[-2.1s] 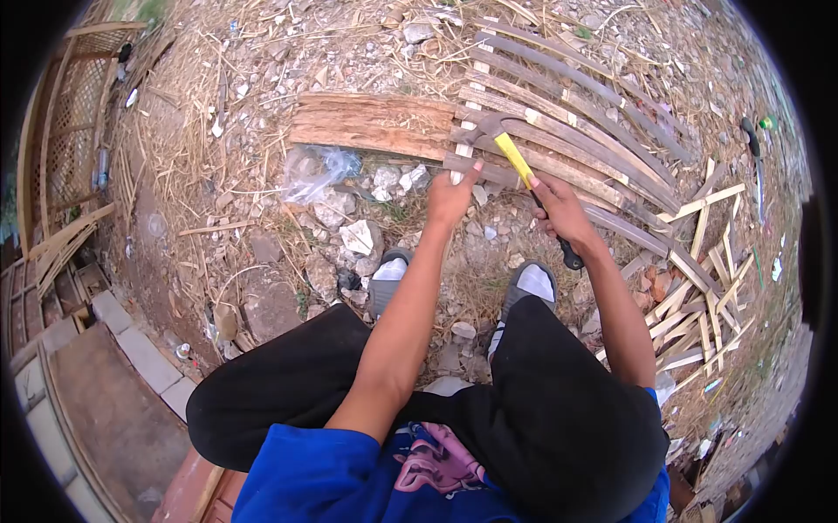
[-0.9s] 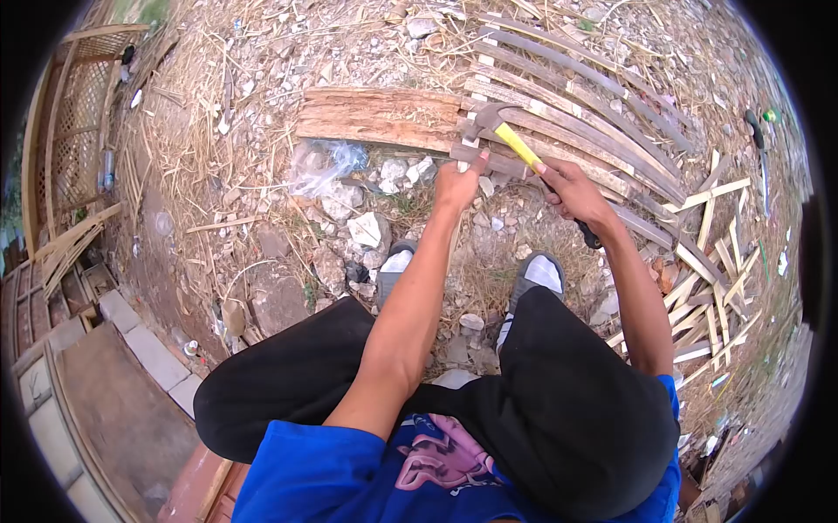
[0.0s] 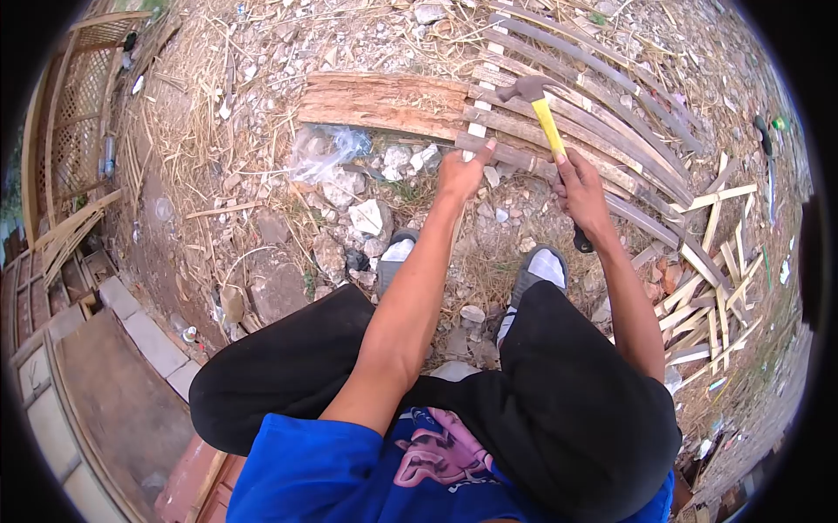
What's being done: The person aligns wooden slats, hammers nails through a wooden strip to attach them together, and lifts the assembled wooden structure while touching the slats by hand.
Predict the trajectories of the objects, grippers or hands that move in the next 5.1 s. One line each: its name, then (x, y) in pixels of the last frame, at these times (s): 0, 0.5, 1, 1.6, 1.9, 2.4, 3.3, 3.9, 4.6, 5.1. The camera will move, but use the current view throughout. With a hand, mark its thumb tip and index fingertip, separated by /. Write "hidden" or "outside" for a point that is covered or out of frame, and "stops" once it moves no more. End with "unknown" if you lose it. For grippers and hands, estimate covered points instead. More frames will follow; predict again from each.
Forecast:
claw hammer with yellow and black handle: (554, 141) (539, 157) (569, 146) (533, 174) (530, 170) (532, 164) (565, 158) (561, 152) (586, 277) hidden
wooden slat panel nailed to a cross strip: (576, 118) (575, 121) (580, 118) (581, 121) (579, 120) (579, 118) (581, 114) (584, 109) (616, 129) (758, 103)
left hand: (491, 147)/(478, 157) (490, 146)/(479, 155) (493, 141)/(485, 150) (460, 189)/(469, 209) (463, 191)/(465, 207) (469, 187)/(470, 204) (468, 184)/(472, 213) (471, 184)/(474, 210) (478, 186)/(474, 203) (512, 137)/(497, 145)
right hand: (545, 169)/(543, 169) (546, 175)/(547, 163) (570, 164)/(569, 151) (540, 197)/(543, 183) (539, 191)/(544, 176) (538, 188)/(544, 172) (568, 186)/(574, 173) (552, 180)/(558, 159) (571, 337)/(580, 330) (601, 350)/(605, 341)

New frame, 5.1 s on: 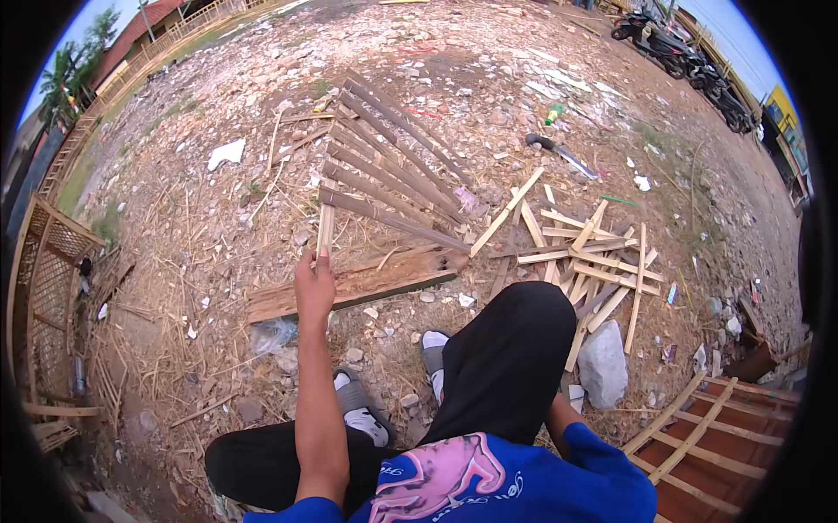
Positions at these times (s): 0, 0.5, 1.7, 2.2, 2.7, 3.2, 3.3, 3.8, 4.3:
wooden slat panel nailed to a cross strip: (390, 170) (316, 113) (264, 171) (270, 98) (312, 108) (318, 124) (321, 130) (326, 158) (319, 146)
left hand: (322, 250)/(325, 259) (218, 211)/(224, 229) (208, 213)/(210, 212) (135, 241)/(142, 217) (171, 281)/(175, 247) (185, 267)/(186, 240) (187, 269)/(189, 241) (203, 285)/(199, 259) (199, 281)/(198, 259)
right hand: (516, 358)/(517, 353) (532, 191)/(529, 172) (435, 322)/(423, 287) (319, 208)/(318, 155) (347, 224)/(356, 197) (341, 234)/(349, 205) (342, 235)/(351, 208) (353, 263)/(342, 221) (349, 249)/(349, 229)

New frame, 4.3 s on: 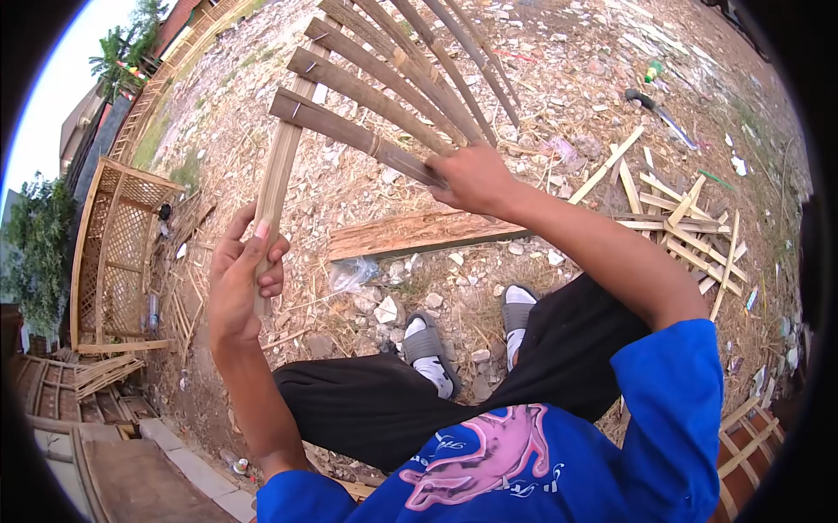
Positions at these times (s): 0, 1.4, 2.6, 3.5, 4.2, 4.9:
wooden slat panel nailed to a cross strip: (399, 81) (404, 135) (363, 143) (428, 152) (449, 141) (433, 140)
left hand: (262, 226)/(264, 202) (270, 241)/(274, 218) (232, 235)/(235, 215) (256, 211)/(249, 196) (263, 188)/(255, 169) (257, 183)/(248, 168)
right hand: (436, 192)/(437, 170) (441, 42)/(445, 34) (393, 68)/(438, 14) (481, 81)/(544, 4) (501, 84)/(565, 21) (521, 57)/(558, 16)

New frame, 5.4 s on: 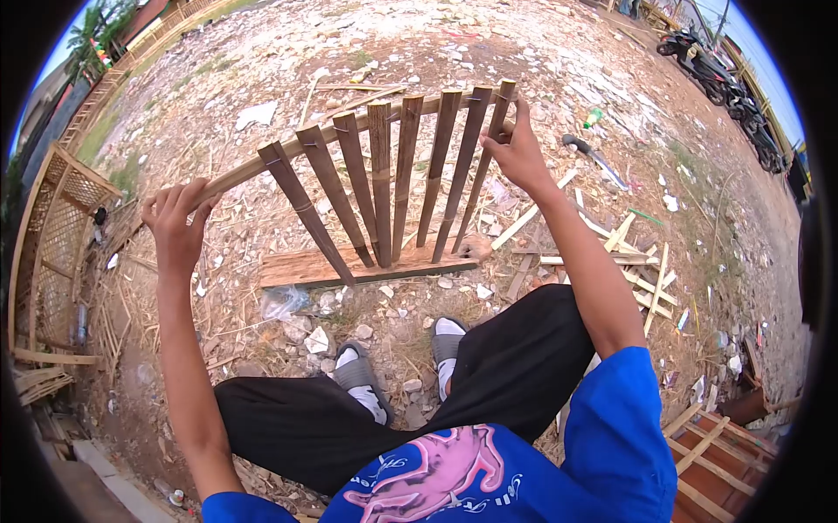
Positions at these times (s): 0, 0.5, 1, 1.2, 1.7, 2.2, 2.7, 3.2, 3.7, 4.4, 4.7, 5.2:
wooden slat panel nailed to a cross strip: (385, 180) (387, 185) (382, 185) (383, 179) (385, 178) (382, 180) (384, 182) (405, 179) stops
left hand: (207, 201)/(200, 181) (221, 193)/(213, 171) (400, 244)/(370, 211) (405, 229)/(369, 207) (397, 208)/(375, 208) (390, 205)/(367, 207) (395, 206)/(367, 207) (373, 223)/(342, 208) (380, 214)/(349, 192) (364, 215)/(339, 192) (366, 217)/(342, 194) (399, 218)/(358, 195)
right hand: (483, 138)/(516, 97) (474, 130)/(478, 98) (444, 129)/(467, 97) (444, 131)/(468, 100) (444, 133)/(474, 105) (446, 128)/(470, 103) (436, 129)/(455, 102) (466, 123)/(490, 97) (471, 124)/(499, 104) (474, 127)/(499, 107) (471, 127)/(497, 108) (463, 127)/(493, 107)

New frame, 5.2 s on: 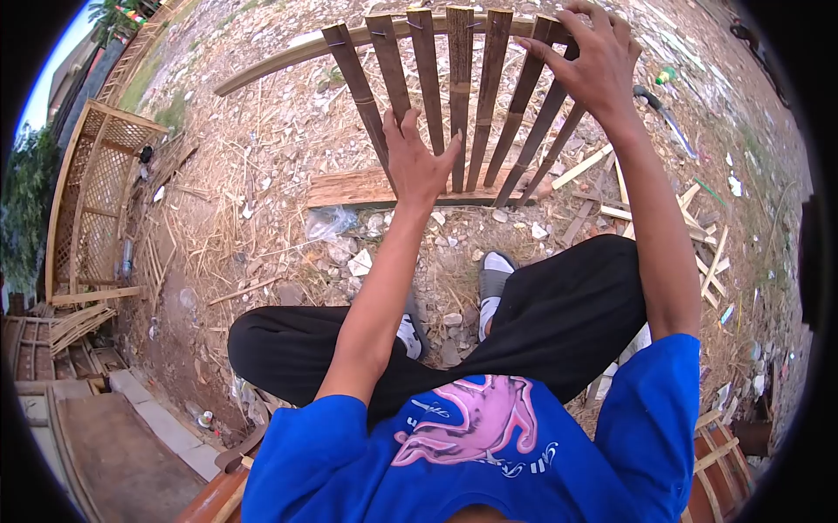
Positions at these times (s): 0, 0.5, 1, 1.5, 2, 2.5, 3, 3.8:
wooden slat panel nailed to a cross strip: (460, 95) (460, 95) (459, 95) (458, 95) (458, 99) (456, 100) (455, 98) (442, 104)
left hand: (454, 138)/(409, 110) (443, 131)/(419, 114) (441, 130)/(417, 111) (494, 168)/(463, 131) (499, 153)/(484, 126) (509, 145)/(495, 121) (509, 152)/(495, 122) (305, 117)/(267, 69)
right hand: (527, 41)/(562, 25) (531, 40)/(563, 20) (532, 41)/(563, 25) (532, 41)/(561, 24) (529, 47)/(558, 21) (525, 49)/(552, 19) (552, 68)/(555, 13) (546, 59)/(551, 6)

